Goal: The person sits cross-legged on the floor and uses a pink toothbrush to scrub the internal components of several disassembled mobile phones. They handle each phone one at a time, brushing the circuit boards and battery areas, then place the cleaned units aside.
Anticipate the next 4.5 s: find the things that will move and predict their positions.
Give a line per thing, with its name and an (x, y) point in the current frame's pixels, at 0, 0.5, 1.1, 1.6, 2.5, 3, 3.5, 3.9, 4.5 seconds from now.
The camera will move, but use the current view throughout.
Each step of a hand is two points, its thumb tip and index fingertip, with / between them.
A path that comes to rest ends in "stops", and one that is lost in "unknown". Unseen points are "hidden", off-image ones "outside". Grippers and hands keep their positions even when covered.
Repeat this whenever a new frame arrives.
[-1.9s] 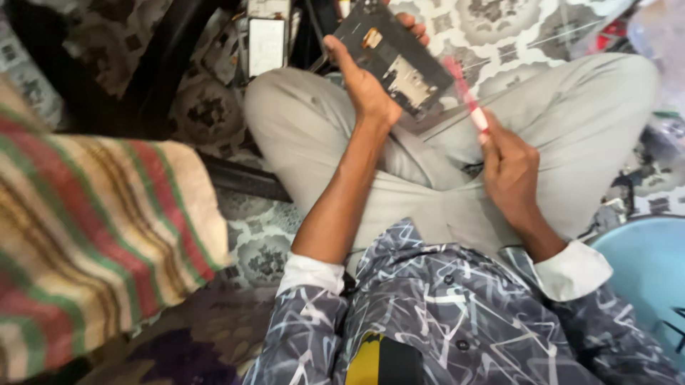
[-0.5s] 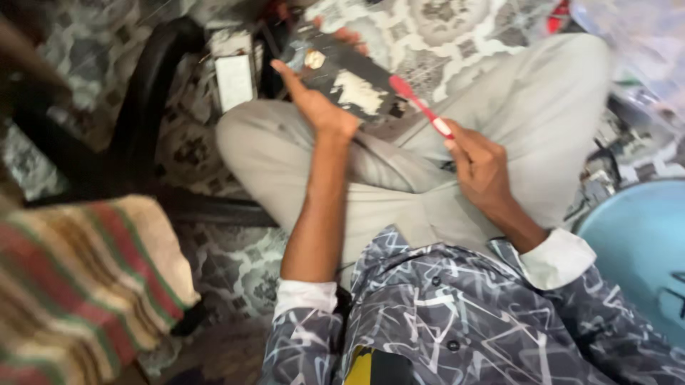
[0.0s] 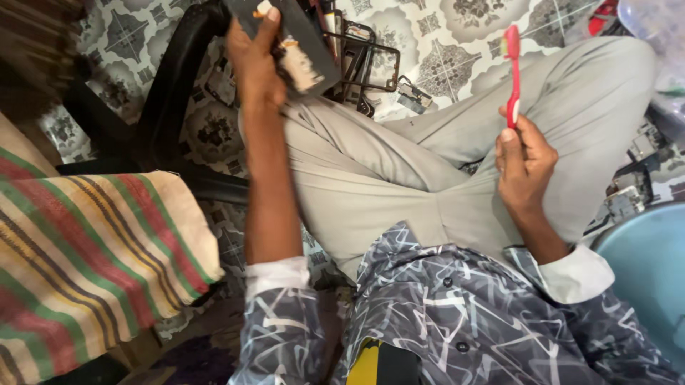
pink toothbrush: (515, 83) (543, 78) outside (642, 177) (671, 139) outside (508, 48) (436, 74) (502, 32)
black disassembled phone: (287, 41) (295, 37) (304, 37) (311, 33) (307, 33) (292, 46) stops
silver-white disassembled phone: hidden hidden (617, 206) (617, 206) (640, 183) outside (504, 130) (439, 86) (331, 46)
left hand: (275, 16)/(271, 6) (290, 18)/(282, 1) (305, 26)/outside (323, 30)/outside (324, 29)/outside (403, 49)/(401, 26) (515, 102)/(545, 112) (418, 60)/(458, 58) (295, 34)/(338, 11)
right hand: (506, 129)/(502, 110) (523, 128)/(518, 111) (684, 198)/(671, 193) (636, 207)/(640, 181) (661, 172)/(667, 156) outside (513, 85)/(515, 60) (434, 117)/(444, 78) (470, 72)/(477, 61)

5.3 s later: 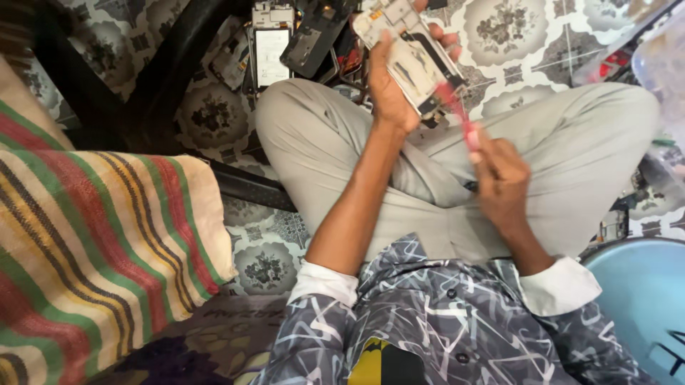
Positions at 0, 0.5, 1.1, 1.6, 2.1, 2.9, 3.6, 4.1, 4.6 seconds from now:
pink toothbrush: (462, 118) (461, 127) (454, 130) (441, 133) (440, 127) (432, 117) (467, 73) (450, 72) (429, 79)
silver-white disassembled phone: (409, 53) (414, 59) (408, 60) (417, 63) (422, 68) (422, 67) (432, 70) stops
left hand: (382, 34)/(423, 11) (360, 40)/(434, 15) (352, 43)/(429, 18) (365, 46)/(441, 19) (370, 48)/(444, 23) (370, 49)/(445, 26) (379, 48)/(450, 35) (380, 50)/(449, 31) (386, 53)/(456, 27)
right hand: (476, 152)/(476, 126) (483, 159)/(474, 159) (474, 165)/(471, 142) (463, 170)/(461, 146) (462, 162)/(460, 137) (456, 157)/(454, 134) (486, 114)/(485, 91) (465, 113)/(464, 91) (454, 117)/(448, 116)

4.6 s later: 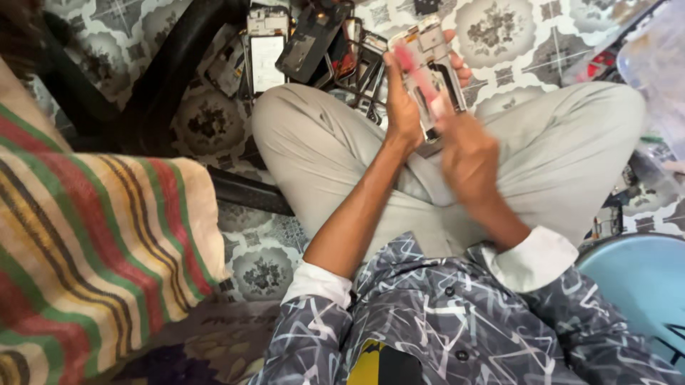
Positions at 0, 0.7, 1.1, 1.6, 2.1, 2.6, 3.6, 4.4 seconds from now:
pink toothbrush: (423, 83) (460, 56) (417, 79) (422, 84) (426, 98) (447, 80) (465, 60) (461, 61)
left hand: (380, 60)/(448, 34) (398, 54)/(453, 43) (384, 59)/(445, 45) (390, 62)/(445, 46) (386, 58)/(452, 48) (391, 58)/(459, 57) (398, 55)/(450, 61) (399, 60)/(447, 70)
right hand: (448, 120)/(442, 120) (474, 103)/(484, 71) (446, 125)/(440, 107) (449, 128)/(446, 110) (447, 141)/(447, 119) (464, 128)/(464, 125) (479, 108)/(479, 92) (475, 105)/(473, 103)

